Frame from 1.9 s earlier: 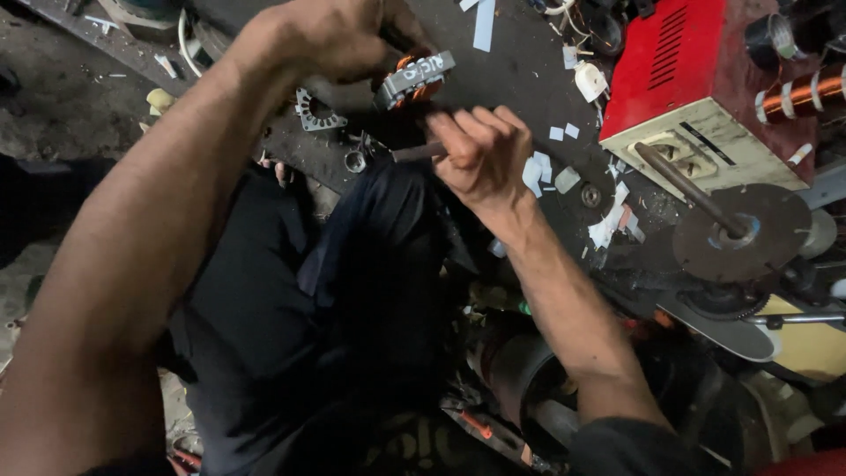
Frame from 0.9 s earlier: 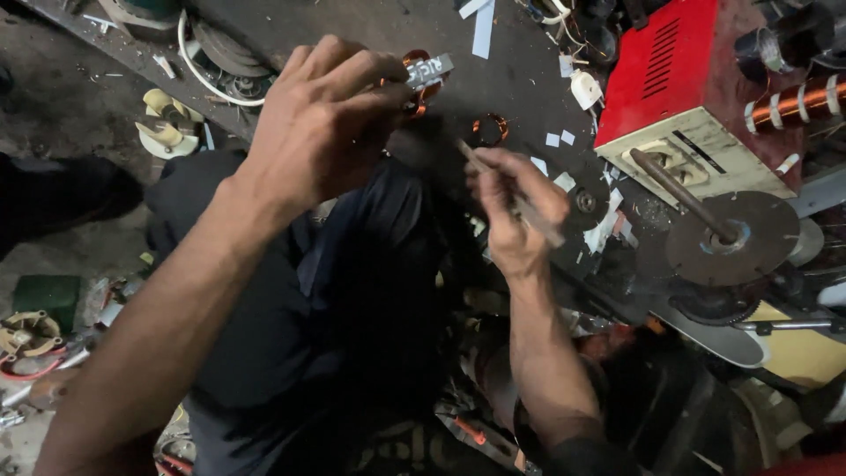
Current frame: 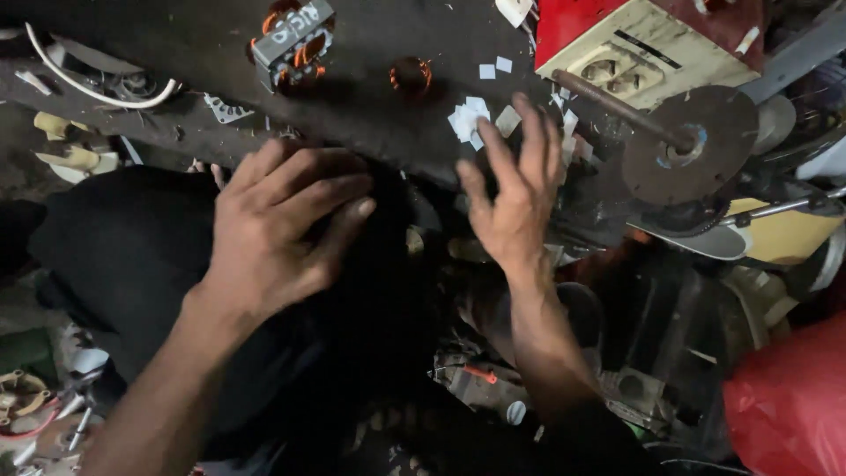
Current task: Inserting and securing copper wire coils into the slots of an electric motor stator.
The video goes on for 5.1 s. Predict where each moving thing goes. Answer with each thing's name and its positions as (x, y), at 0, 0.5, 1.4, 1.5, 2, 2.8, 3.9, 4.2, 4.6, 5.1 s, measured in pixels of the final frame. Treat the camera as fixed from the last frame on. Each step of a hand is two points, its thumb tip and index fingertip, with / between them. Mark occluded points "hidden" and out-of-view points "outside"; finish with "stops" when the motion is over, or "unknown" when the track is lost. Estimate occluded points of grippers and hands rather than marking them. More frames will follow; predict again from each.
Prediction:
small white insulation paper piece: hidden (443, 178) (365, 185) (360, 185) (353, 181) hidden hidden hidden (291, 75) (290, 70)
left hand: (362, 202)/(367, 184) (352, 201)/(358, 184) (364, 198)/(367, 202) (357, 197)/(361, 201) (357, 198)/(357, 191) (364, 206)/(349, 181) (348, 183)/(337, 172) (331, 178)/(329, 173) (216, 84)/(234, 75) (213, 81)/(235, 73)
right hand: (459, 161)/(475, 118) (443, 188)/(441, 185) (370, 188)/(373, 177) (365, 192)/(364, 180) (368, 189)/(359, 184) (352, 195)/(358, 195) (344, 186)/(344, 186) (330, 182)/(327, 182) (341, 89)/(313, 77) (296, 81)/(303, 74)

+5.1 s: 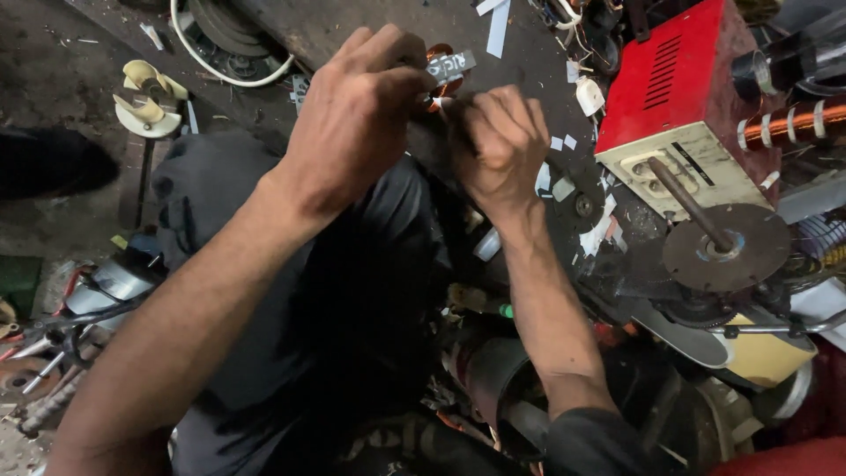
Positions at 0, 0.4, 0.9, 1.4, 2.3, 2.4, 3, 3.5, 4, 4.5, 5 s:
motor stator with copper windings: (438, 74) (439, 73) (439, 75) (441, 78) (439, 77) (439, 75) (441, 74) (441, 74) (439, 68) (417, 55) (415, 56)
small white insulation paper piece: (443, 102) (440, 100) (435, 104) (436, 104) (438, 104) (436, 103) hidden hidden hidden (426, 99) (422, 80)
left hand: (412, 91)/(432, 91) (411, 94)/(427, 99) (409, 97)/(434, 94) (408, 98)/(431, 96) (418, 102)/(430, 96) (415, 100)/(432, 97) (413, 96)/(431, 92) (412, 94)/(426, 97) (404, 109)/(453, 87) (413, 92)/(444, 45) (412, 102)/(428, 87)
right hand: (446, 111)/(449, 108) (444, 108)/(449, 111) (445, 109)/(445, 108) (452, 105)/(446, 105) (455, 116)/(450, 108) (457, 116)/(458, 117) (452, 117)/(437, 114) (467, 86)/(475, 106) (459, 109)/(465, 111) (418, 101)/(408, 63) (416, 111)/(421, 98)

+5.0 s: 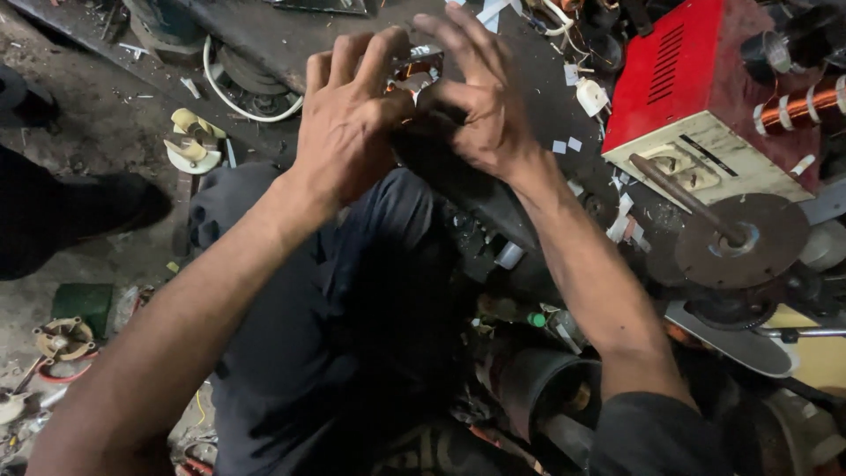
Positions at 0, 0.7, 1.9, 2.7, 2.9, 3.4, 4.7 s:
motor stator with copper windings: (412, 74) (414, 75) (415, 77) (439, 95) (448, 98) (469, 116) (446, 132)
small white insulation paper piece: (415, 97) (416, 113) (419, 114) hidden hidden hidden hidden
left hand: (406, 118)/(420, 102) (409, 117)/(419, 94) (413, 130)/(424, 99) (400, 150)/(448, 111) (415, 138)/(464, 94) (452, 141)/(469, 64) (422, 155)/(456, 142)
right hand: (412, 126)/(418, 113) (428, 119)/(418, 117) (420, 117)/(417, 114) (466, 131)/(464, 136) (498, 136)/(501, 124) (483, 149)/(489, 134) (419, 164)/(438, 151)

